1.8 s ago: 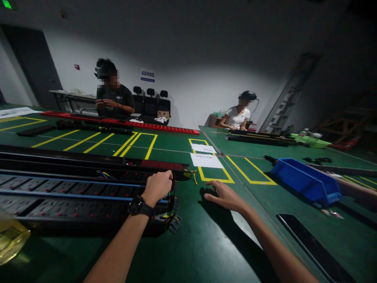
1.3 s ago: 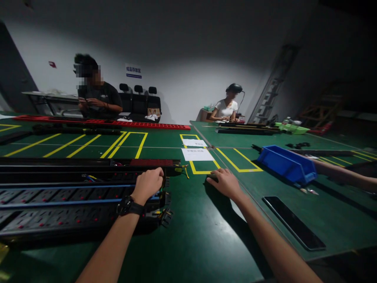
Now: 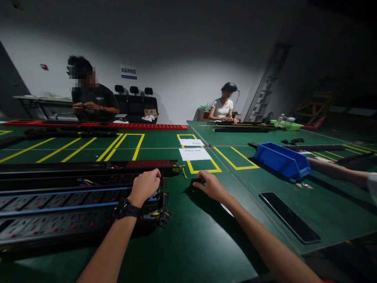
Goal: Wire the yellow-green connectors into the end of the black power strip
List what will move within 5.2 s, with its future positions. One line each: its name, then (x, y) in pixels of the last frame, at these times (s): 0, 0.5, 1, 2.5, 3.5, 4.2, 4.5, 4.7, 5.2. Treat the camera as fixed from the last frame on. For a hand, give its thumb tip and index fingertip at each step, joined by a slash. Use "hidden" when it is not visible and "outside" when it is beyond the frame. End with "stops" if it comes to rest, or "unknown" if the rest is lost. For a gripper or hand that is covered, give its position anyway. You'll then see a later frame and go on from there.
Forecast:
black plastic end cap: (197, 182) (200, 183) (190, 164) (186, 165) stops
right hand: (195, 183)/(198, 182) (198, 185)/(198, 186) (185, 166)/(188, 166) (182, 168)/(183, 164) (182, 166)/(182, 164) (182, 167)/(183, 161) (182, 167)/(183, 164) stops

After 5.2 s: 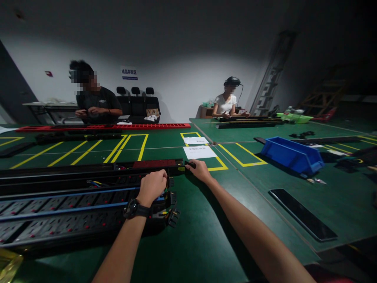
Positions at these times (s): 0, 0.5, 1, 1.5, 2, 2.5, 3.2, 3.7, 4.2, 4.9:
left hand: (162, 178)/(166, 180) (161, 178)/(165, 178) (162, 182)/(165, 178) (143, 240)/(147, 230) (146, 244)/(148, 229) (145, 245)/(148, 230) (144, 248)/(149, 230) (147, 248)/(152, 233) (150, 247)/(152, 234) (148, 245)/(154, 233)
right hand: (187, 166)/(187, 165) (204, 169)/(206, 178) (220, 225)/(216, 234) (225, 225)/(218, 228) stops

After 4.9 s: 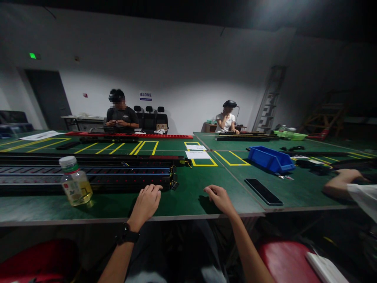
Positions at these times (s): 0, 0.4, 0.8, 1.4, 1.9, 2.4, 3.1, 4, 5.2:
black square socket module: (174, 185) (174, 185) (174, 185) (174, 185) (174, 185) (174, 185) (219, 188) (215, 195) (215, 195)
black square socket module: (174, 177) (174, 177) (174, 177) (174, 177) (174, 177) (174, 177) (174, 177) (173, 178) (185, 174)
left hand: (160, 191)/(162, 190) (161, 192)/(162, 190) (160, 191)/(161, 189) (160, 191)/(161, 191) (160, 191)/(161, 193) (160, 193)/(161, 196) stops
right hand: (205, 187)/(204, 193) (205, 187)/(204, 193) (205, 187)/(204, 193) (205, 188)/(203, 193) (205, 188)/(203, 194) (174, 187)/(173, 176) (220, 191)/(221, 182) (170, 179)/(172, 181) (184, 175)/(183, 174)

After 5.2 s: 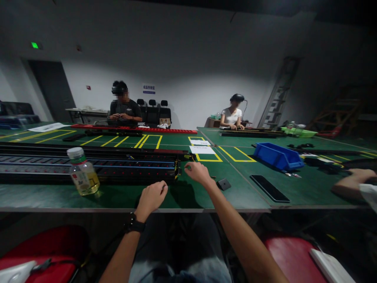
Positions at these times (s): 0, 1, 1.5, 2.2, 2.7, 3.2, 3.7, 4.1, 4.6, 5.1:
black square socket module: (190, 168) (219, 172) (231, 184) (228, 187) (228, 187) (228, 187) (228, 187) (228, 187) hidden hidden
black module with yellow-green wires: hidden hidden hidden (178, 163) (173, 165) (176, 164) (179, 163) (212, 171) (227, 186) (234, 188)
right hand: (188, 169)/(187, 168) (216, 176)/(220, 171) (224, 180)/(232, 184) (183, 164)/(176, 159) (170, 165)/(171, 165) (205, 171)/(204, 169) (181, 160)/(179, 162) (214, 169)/(214, 167) (230, 185)/(231, 186) (231, 189)/(234, 180)

